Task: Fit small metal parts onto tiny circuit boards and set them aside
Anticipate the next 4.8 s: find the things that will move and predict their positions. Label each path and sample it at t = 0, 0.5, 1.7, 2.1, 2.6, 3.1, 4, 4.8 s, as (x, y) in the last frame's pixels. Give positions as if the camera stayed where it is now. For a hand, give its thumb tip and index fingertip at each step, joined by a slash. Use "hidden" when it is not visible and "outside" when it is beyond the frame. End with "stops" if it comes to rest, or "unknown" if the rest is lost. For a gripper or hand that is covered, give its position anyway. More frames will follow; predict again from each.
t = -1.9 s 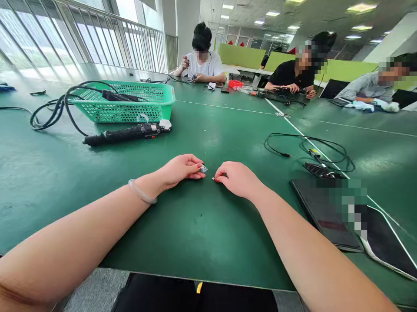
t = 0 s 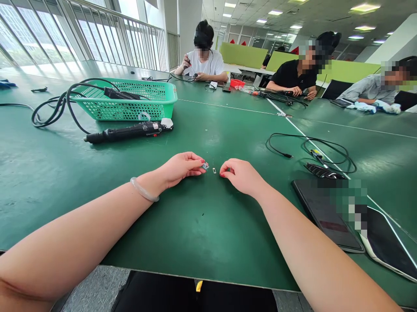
small silver metal bracket: (214, 171) (211, 168) (212, 171) (213, 166) (209, 164) (209, 162) (208, 166) (209, 163)
left hand: (207, 161)/(202, 163) (210, 168)/(206, 164) (207, 171)/(202, 164) (211, 171)/(202, 164) (213, 172)/(206, 161) (213, 168)/(206, 160) (210, 175)/(204, 163) (210, 174)/(212, 155)
right hand: (224, 173)/(222, 177) (217, 169)/(216, 175) (217, 170)/(213, 173) (219, 166)/(217, 170) (215, 165)/(212, 168) (214, 165)/(213, 159) (212, 170)/(209, 166) (212, 165)/(210, 162)

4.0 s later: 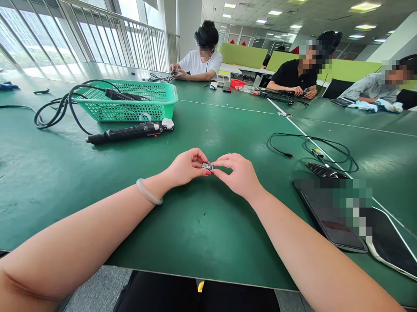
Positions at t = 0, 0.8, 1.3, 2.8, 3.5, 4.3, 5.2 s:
tiny circuit board: (207, 166) (208, 163) (208, 163) (208, 164) (209, 166) (206, 161) (187, 154)
left hand: (211, 175)/(205, 163) (211, 174)/(213, 156) (210, 167)/(210, 158) (208, 167)/(207, 165) (207, 168)/(207, 167) (204, 166)/(205, 145) (194, 159)/(195, 157)

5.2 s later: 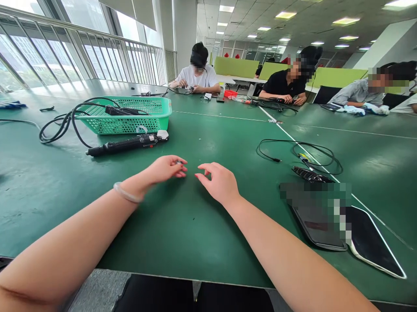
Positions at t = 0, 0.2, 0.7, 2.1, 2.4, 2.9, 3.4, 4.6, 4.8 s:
tiny circuit board: (179, 163) (168, 161) (141, 157) (189, 161) (193, 169) (196, 173) (199, 170) stops
left hand: (185, 167)/(186, 166) (149, 157)/(148, 157) (151, 160)/(140, 157) (191, 161)/(193, 161) (196, 168)/(198, 167) (199, 168)/(201, 167) (202, 179)/(206, 168) stops
right hand: (199, 174)/(198, 170) (212, 169)/(209, 166) (215, 168)/(210, 165) (205, 184)/(203, 176) (199, 185)/(197, 184) (203, 170)/(202, 172) stops

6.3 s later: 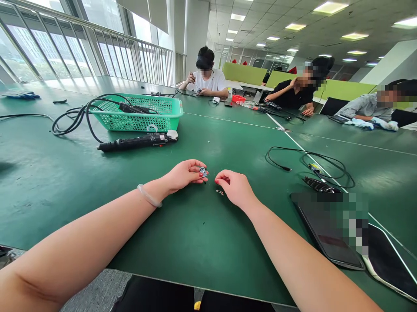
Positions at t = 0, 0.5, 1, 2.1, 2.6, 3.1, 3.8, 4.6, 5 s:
left hand: (205, 175)/(205, 169) (210, 182)/(207, 175) (211, 180)/(205, 174) (211, 177)/(204, 172) (203, 172)/(203, 164) (209, 178)/(205, 171) (214, 179)/(208, 174) (216, 177)/(211, 176) (214, 180)/(211, 174)
right hand: (218, 179)/(215, 183) (215, 176)/(209, 180) (214, 175)/(209, 178) (218, 172)/(213, 172) (207, 181)/(204, 185) (215, 175)/(213, 175) (215, 177)/(213, 179) stops

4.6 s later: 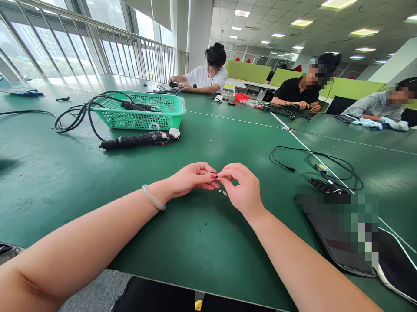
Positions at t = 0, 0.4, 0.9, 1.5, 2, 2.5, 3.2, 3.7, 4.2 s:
left hand: (219, 177)/(214, 176) (218, 180)/(214, 174) (218, 179)/(211, 174) (217, 182)/(210, 177) (218, 182)/(209, 175) (217, 181)/(212, 175) (216, 176)/(212, 171) (212, 184)/(208, 175) (212, 184)/(208, 176)
right hand: (220, 175)/(217, 179) (220, 177)/(215, 180) (219, 177)/(212, 177) (219, 175)/(218, 174) (217, 177)/(214, 178) (216, 180)/(215, 180) (221, 176)/(216, 177) (225, 188)/(221, 193) (228, 183)/(223, 187)

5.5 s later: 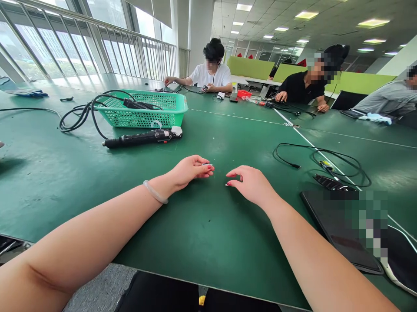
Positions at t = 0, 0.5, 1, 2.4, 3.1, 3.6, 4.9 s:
tiny circuit board: (208, 166) (210, 170) (213, 175) stops
small silver metal bracket: (227, 185) (226, 180) (224, 175) (219, 176) stops
left hand: (214, 167)/(209, 165) (215, 175)/(211, 168) (219, 181)/(213, 175) (221, 182)/(218, 176) (221, 182)/(218, 176) (221, 183)/(219, 177) (219, 178)/(218, 173)
right hand: (231, 181)/(228, 178) (233, 179)/(230, 185) (229, 173)/(223, 175) (224, 175)/(217, 175) (222, 177)/(217, 179) (222, 176)/(217, 178) (222, 177)/(219, 172)

